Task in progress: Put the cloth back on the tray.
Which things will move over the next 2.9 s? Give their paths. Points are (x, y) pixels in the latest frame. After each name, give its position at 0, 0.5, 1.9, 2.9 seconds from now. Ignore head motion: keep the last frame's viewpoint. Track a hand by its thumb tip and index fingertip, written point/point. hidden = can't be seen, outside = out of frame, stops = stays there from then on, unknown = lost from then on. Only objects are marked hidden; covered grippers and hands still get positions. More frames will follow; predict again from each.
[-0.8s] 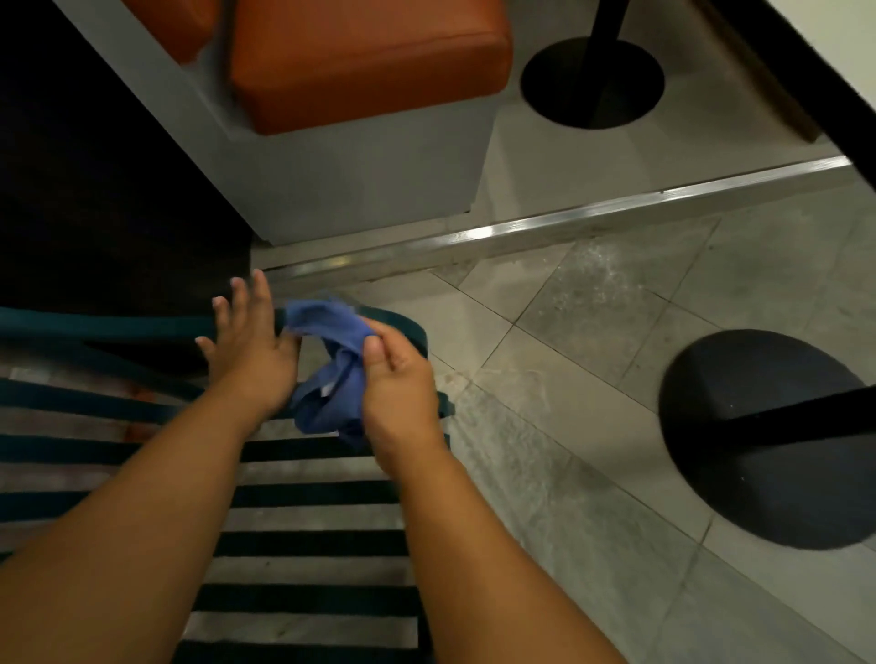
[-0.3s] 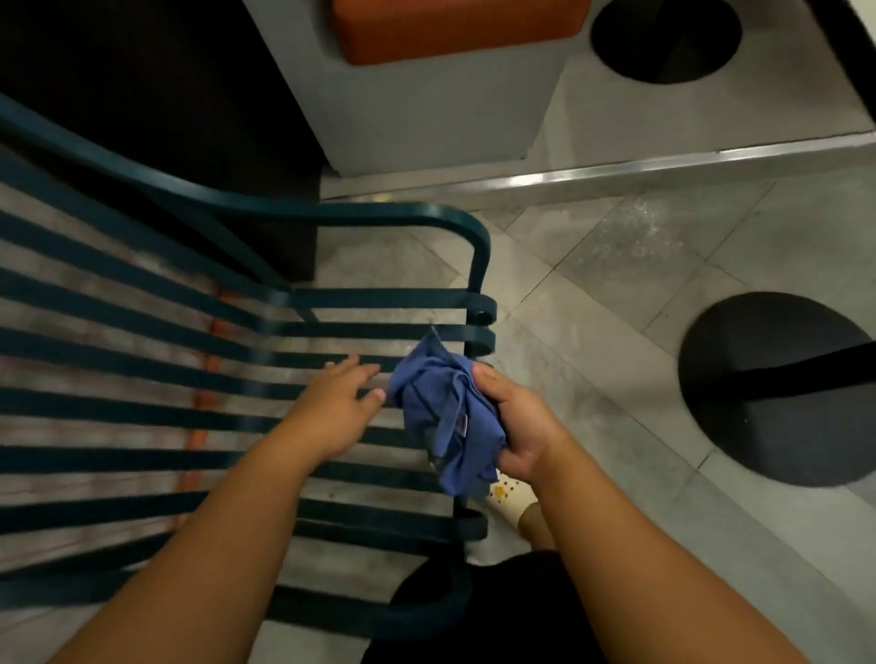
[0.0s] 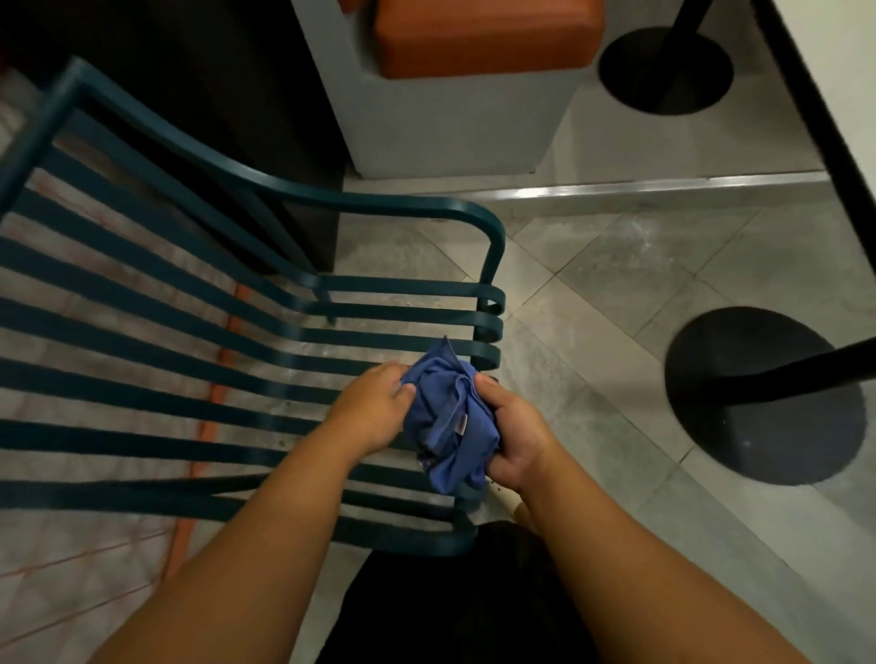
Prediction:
blue cloth: (449, 416) (509, 473) hidden hidden
left hand: (410, 377)/(418, 375) (471, 425)/(485, 390) unknown
right hand: (474, 375)/(436, 377) (509, 481)/(498, 394) unknown

